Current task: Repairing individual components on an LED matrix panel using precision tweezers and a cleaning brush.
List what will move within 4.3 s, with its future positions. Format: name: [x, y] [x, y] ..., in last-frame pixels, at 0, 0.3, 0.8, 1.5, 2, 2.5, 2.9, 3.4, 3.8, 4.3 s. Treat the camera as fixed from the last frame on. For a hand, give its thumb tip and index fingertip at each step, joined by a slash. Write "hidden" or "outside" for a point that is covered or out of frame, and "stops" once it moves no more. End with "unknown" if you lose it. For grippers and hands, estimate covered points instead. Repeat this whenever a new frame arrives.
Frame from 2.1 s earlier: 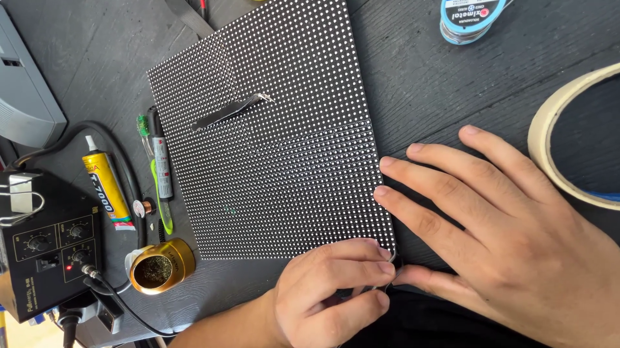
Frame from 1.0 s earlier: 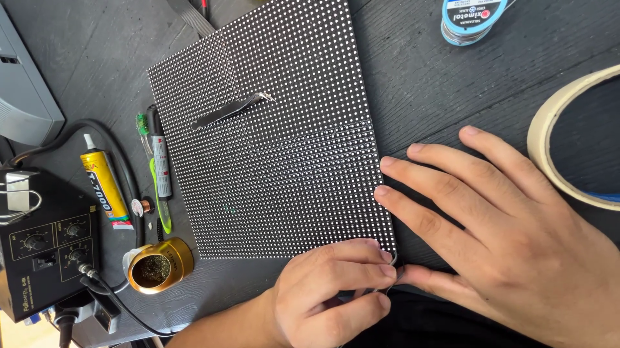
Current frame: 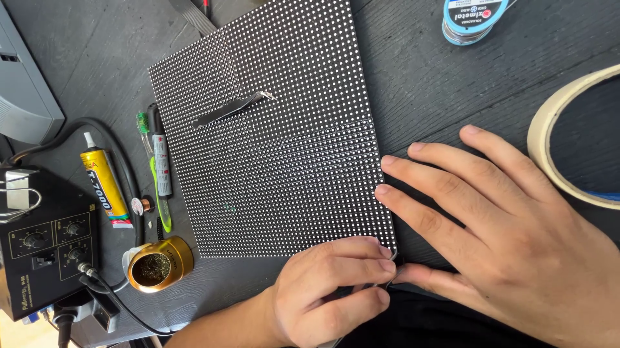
silver curved tweezers: [368, 292] [369, 293] [358, 314] outside outside hidden outside [364, 274] [330, 301] [256, 233]
LED matrix panel: [273, 133] [273, 133] [273, 133] [273, 133] [273, 133] [273, 133] [273, 133] [244, 150] [225, 134] [247, 118]
left hand: [379, 291]/[382, 293] [380, 295]/[385, 295] [380, 294]/[379, 293] outside unknown
right hand: [385, 261]/[381, 185] [385, 263]/[381, 184] [387, 263]/[382, 183] outside/[408, 328] outside unknown

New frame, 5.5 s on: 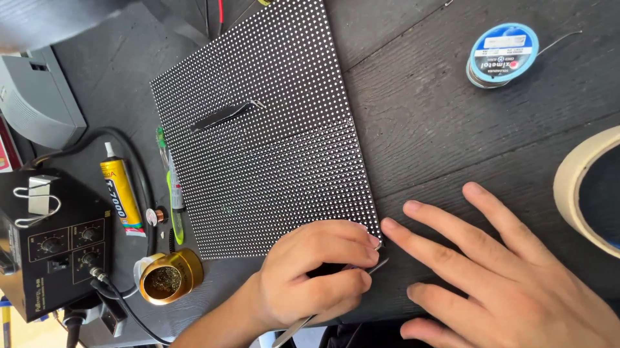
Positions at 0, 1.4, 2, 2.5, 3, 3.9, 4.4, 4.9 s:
left hand: [364, 283]/[367, 277] [367, 271]/[365, 274] [366, 272]/[366, 276] [366, 272]/[366, 276] [366, 271]/[364, 274] [366, 268]/[361, 275] [364, 271]/[362, 275] [358, 277]/[358, 276]
right hand: [395, 321]/[430, 293] [399, 320]/[443, 306] [400, 320]/[440, 305] [399, 322]/[436, 303] [399, 325]/[432, 301] [397, 326]/[431, 301] [398, 325]/[425, 294] [393, 317]/[414, 278]

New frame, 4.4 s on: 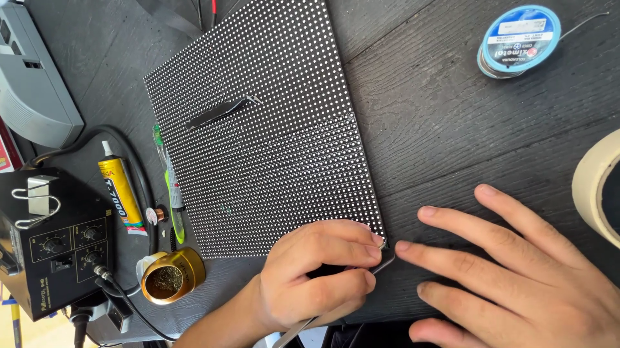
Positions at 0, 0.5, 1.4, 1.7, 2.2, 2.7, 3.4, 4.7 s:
silver curved tweezers: [315, 316] [322, 309] [327, 296] [329, 297] [332, 298] stops
right hand: [407, 331]/[436, 298] [402, 323]/[424, 281] [405, 320]/[433, 283] [405, 322]/[426, 272] [406, 322]/[425, 276] [406, 323]/[427, 279] stops

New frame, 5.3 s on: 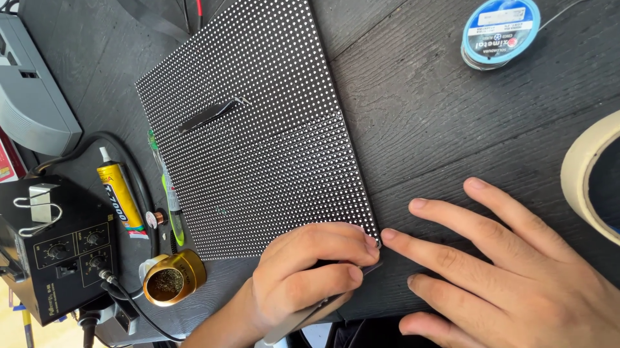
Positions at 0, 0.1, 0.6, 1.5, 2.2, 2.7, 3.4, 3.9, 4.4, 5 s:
silver curved tweezers: [320, 304] [318, 301] [315, 299] [318, 303] [316, 294] [362, 342] [360, 305] [382, 270] [387, 272] [388, 274]
left hand: [354, 283]/[355, 275] [351, 285]/[353, 275] [350, 280]/[351, 272] [355, 278]/[354, 274] [352, 270]/[351, 269] [379, 334]/[377, 317] [373, 299]/[373, 280] [394, 289]/[401, 298] [400, 298]/[405, 304] [402, 295]/[409, 302]
right hand: [394, 320]/[419, 279] [395, 321]/[419, 279] [393, 320]/[418, 276] [394, 320]/[411, 275] [392, 318]/[413, 274] [402, 304]/[407, 275] [398, 308]/[432, 284] [402, 316]/[421, 279] [402, 320]/[422, 287] [408, 320]/[420, 286]

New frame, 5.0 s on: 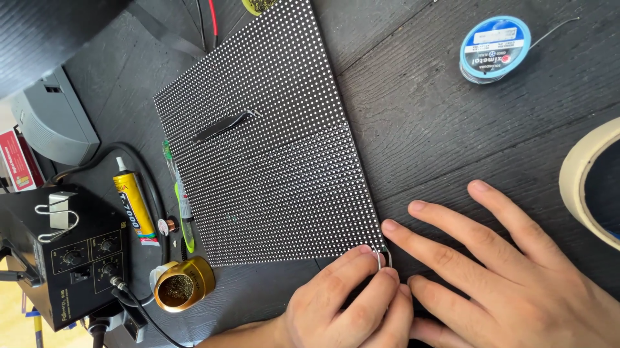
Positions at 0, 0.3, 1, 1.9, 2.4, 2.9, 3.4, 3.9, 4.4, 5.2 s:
silver curved tweezers: [382, 265] [382, 265] [382, 267] [365, 331] [398, 323] [397, 290] [386, 285] [380, 278] stops
left hand: [394, 284]/[401, 291] [394, 288]/[401, 293] [394, 282]/[401, 290] [368, 345]/[369, 330] [345, 330]/[354, 323] [300, 251]/[305, 245] [307, 246]/[322, 245] [308, 243]/[325, 241] [319, 245]/[325, 241] [321, 252]/[328, 242]
right hand: [398, 305]/[411, 275] [397, 307]/[413, 279] [394, 313]/[409, 278] outside/[379, 306] [384, 319]/[377, 294] [399, 287]/[376, 270] [392, 276]/[369, 260] [379, 260]/[362, 252] [377, 254]/[361, 250] [379, 255]/[362, 253]

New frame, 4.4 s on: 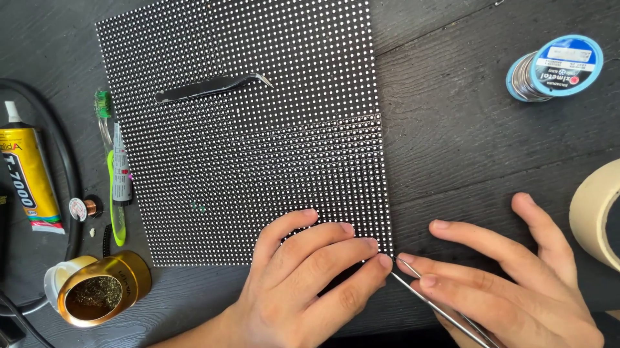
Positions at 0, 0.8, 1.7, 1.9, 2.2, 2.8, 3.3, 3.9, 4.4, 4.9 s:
silver curved tweezers: [449, 311] [452, 313] [455, 317] [455, 317] [456, 319] stops
left hand: [375, 268]/[383, 264] [381, 278]/[385, 265] [387, 278]/[387, 267] [386, 278]/[387, 266] [389, 280]/[386, 267] [391, 284]/[388, 270] stops
right hand: [444, 283]/[423, 276] [446, 284]/[425, 280] [440, 287]/[426, 283] [436, 287]/[425, 281] [431, 282]/[426, 283] [435, 291]/[427, 286] [432, 289]/[426, 287] stops

